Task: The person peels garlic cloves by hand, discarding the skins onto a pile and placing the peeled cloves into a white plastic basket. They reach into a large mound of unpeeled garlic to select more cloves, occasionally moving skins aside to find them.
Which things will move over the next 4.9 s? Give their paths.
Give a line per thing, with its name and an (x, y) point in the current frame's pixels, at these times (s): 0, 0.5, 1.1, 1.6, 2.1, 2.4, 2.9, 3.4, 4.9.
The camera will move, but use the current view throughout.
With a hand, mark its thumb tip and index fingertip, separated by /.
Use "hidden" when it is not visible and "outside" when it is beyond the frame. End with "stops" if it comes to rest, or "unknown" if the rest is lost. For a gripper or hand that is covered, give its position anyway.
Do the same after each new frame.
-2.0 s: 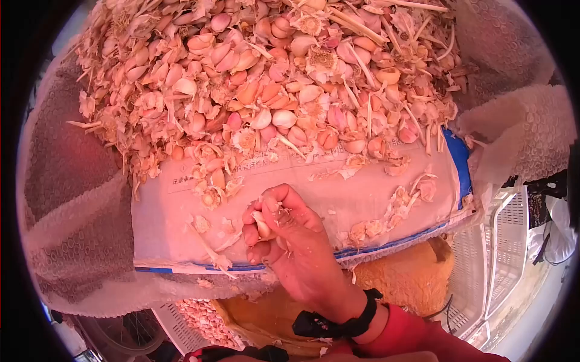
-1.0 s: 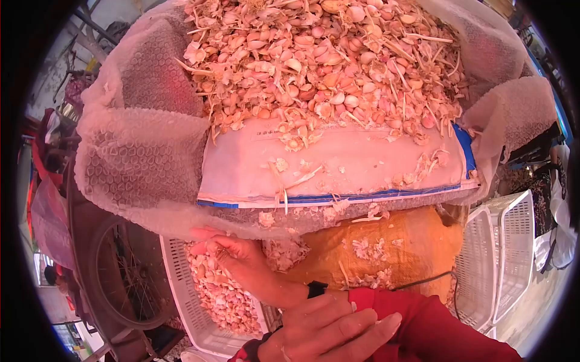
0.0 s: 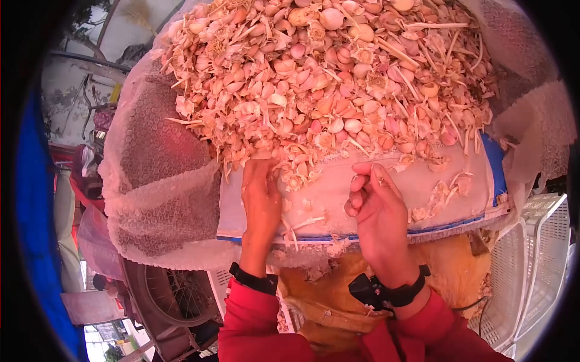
yellowish garlic clove: hidden hidden hidden hidden (294, 187) (290, 197) (289, 204) (306, 207) (302, 217)
left hand: (268, 180)/(273, 161) (299, 225)/(297, 218) (278, 184)/(273, 170) (310, 180)/(307, 167) (300, 190)/(296, 183) (298, 197)/(295, 191) (295, 204)/(300, 208) (307, 201)/(313, 216) (302, 221)/(302, 202)
right hand: (379, 173)/(359, 169) (311, 215)/(290, 208) (369, 248)/(331, 257) outside outside outside (325, 220)/(314, 210) (322, 211)/(327, 204) (369, 178)/(361, 195)

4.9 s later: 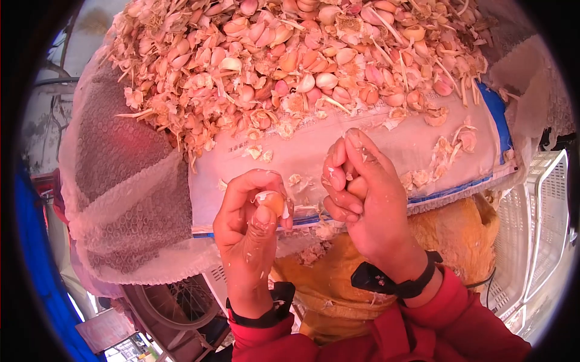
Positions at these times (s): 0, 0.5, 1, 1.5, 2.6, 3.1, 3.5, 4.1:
handful of garlic cloves: (355, 186) (334, 191) (340, 181) (334, 187) (354, 173) (353, 174) (351, 173) (349, 158)
yellowish garlic clove: (272, 203) (312, 205) hidden hidden hidden hidden hidden hidden
plump pale garlic clove: hidden hidden (256, 126) (256, 126) hidden (306, 302) (317, 248) (326, 194)
left hand: (272, 208)/(270, 182) (293, 215)/(301, 176) (245, 133)/(247, 121) (249, 171)/(244, 153) (289, 151)/(285, 141) (325, 284)/(307, 264) outside (301, 199)/(330, 164)
right hand: (356, 138)/(348, 162) (338, 142)/(317, 173) (339, 144)/(326, 162) (331, 150)/(316, 169) (360, 136)/(345, 148) (358, 138)/(343, 150) (359, 137)/(344, 148) (363, 134)/(336, 144)

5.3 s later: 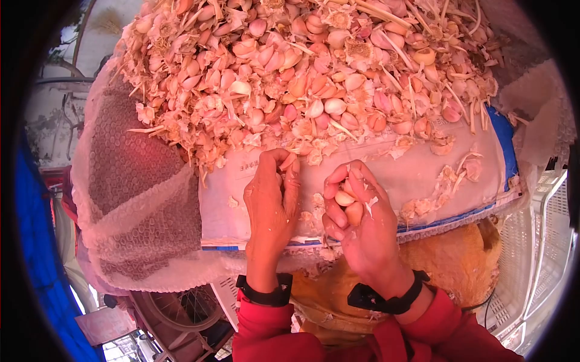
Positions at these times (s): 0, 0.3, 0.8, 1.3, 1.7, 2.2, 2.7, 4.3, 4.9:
handful of garlic cloves: (350, 205) (341, 207) hidden hidden hidden (365, 211) (369, 201) (363, 200) (382, 196)
slender garlic clove with loose skin: (288, 162) (302, 191) (341, 323) hidden hidden hidden hidden hidden hidden
left hand: (296, 167)/(287, 162) (307, 192)/(295, 188) (314, 331)/(312, 324) outside (317, 354)/(306, 346) (397, 233)/(395, 189) (308, 159)/(300, 150) outside (320, 146)/(321, 114)
right hand: (358, 170)/(339, 180) (344, 172)/(323, 180) (339, 322)/(317, 307) outside (352, 322)/(319, 304) (381, 188)/(346, 175) (382, 167)/(362, 168) (375, 169)/(356, 168) (401, 162)/(379, 157)

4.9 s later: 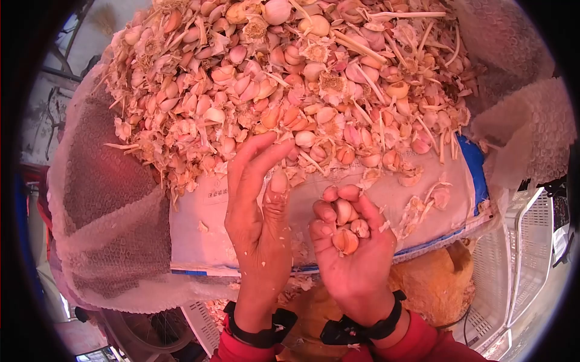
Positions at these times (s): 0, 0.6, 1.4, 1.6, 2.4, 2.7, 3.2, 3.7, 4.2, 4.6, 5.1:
handful of garlic cloves: (348, 228) (355, 229) (380, 221) (382, 221) (376, 221) (376, 220) (372, 222) (295, 281) hidden hidden hidden
pink garlic clove: hidden (292, 205) (306, 217) (312, 218) (318, 221) (327, 300) (298, 295) (278, 291) hidden hidden hidden
small garlic clove cluster: hidden hidden hidden hidden (208, 200) (208, 200) (208, 200) (208, 200) (208, 200) (212, 202) (224, 212)
left hand: (287, 183)/(290, 149) (282, 211)/(286, 192) (285, 226)/(295, 208) (297, 229)/(308, 210) (309, 227)/(314, 213) (334, 306)/(326, 291) outside (261, 317)/(239, 305) outside outside (204, 352)/(204, 352)
right hand: (368, 195)/(346, 191) (370, 193)/(351, 194) (398, 188)/(385, 178) (399, 188)/(386, 178) (393, 187)/(378, 178) (397, 185)/(378, 181) (393, 188)/(374, 185) (309, 244)/(282, 251) (179, 330)/(172, 316) (177, 235)/(175, 228) (194, 248)/(182, 236)

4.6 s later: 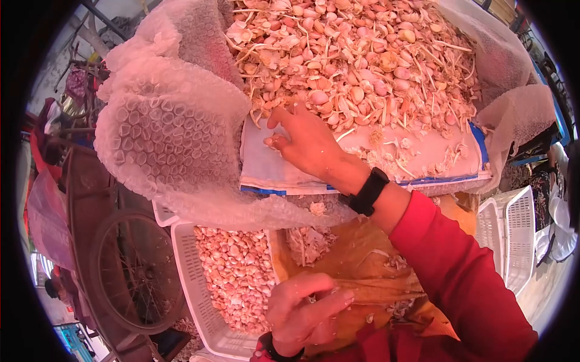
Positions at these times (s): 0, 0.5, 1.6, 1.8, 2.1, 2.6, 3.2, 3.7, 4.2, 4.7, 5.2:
small garlic clove cluster: (275, 142) (281, 156) (446, 280) (380, 236) (375, 244) (354, 239) (343, 243) hidden hidden hidden hidden
large cream garlic clove: (313, 123) (313, 123) (313, 123) (313, 123) (313, 123) (313, 123) (313, 123) (313, 123) (313, 123) (323, 146) (337, 182)
left hand: (338, 293)/(341, 290) (315, 263)/(318, 260) (384, 235)/(364, 221) (434, 246)/(391, 203) (432, 247)/(402, 209) (389, 245)/(371, 218) (348, 253)/(333, 232) (197, 289)/(191, 274) (308, 236)/(310, 227) (308, 222)/(315, 219) (305, 189)/(323, 174)
right hand: (277, 138)/(276, 131) (282, 161)/(273, 146) (517, 234)/(493, 233) (456, 210)/(431, 204) (450, 226)/(426, 216) (403, 218)/(384, 222) (358, 235)/(341, 239) (249, 286)/(234, 265) (335, 121)/(322, 114) (330, 141)/(310, 131) (352, 185)/(337, 165)

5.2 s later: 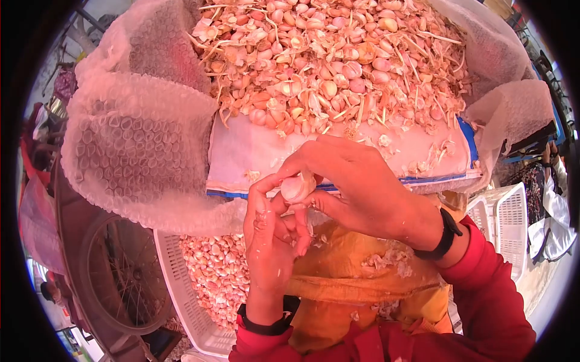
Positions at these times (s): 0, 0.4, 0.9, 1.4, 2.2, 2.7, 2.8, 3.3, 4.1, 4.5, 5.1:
large cream garlic clove: (297, 187) (297, 232) hidden hidden hidden hidden hidden hidden hidden hidden hidden
orange-pink garlic clove: hidden hidden hidden hidden hidden hidden hidden (266, 224) (241, 287) hidden hidden
left hand: (258, 198)/(282, 179) (280, 234)/(305, 210) outside/(398, 361) (452, 334)/(460, 303) (299, 210)/(301, 193) (247, 213)/(248, 206) (251, 212)/(253, 205) (247, 218)/(257, 209) (238, 289)/(230, 274) (177, 299)/(172, 292) (199, 275)/(198, 268)
right hand: (313, 191)/(291, 172) (350, 230)/(341, 154) (388, 246)/(369, 228) (385, 271)/(369, 256) (342, 194)/(330, 181) (288, 135)/(276, 124) (290, 140)/(280, 129) (277, 227)/(269, 212) (245, 287)/(245, 274) (188, 300)/(181, 287) (282, 145)/(276, 132)

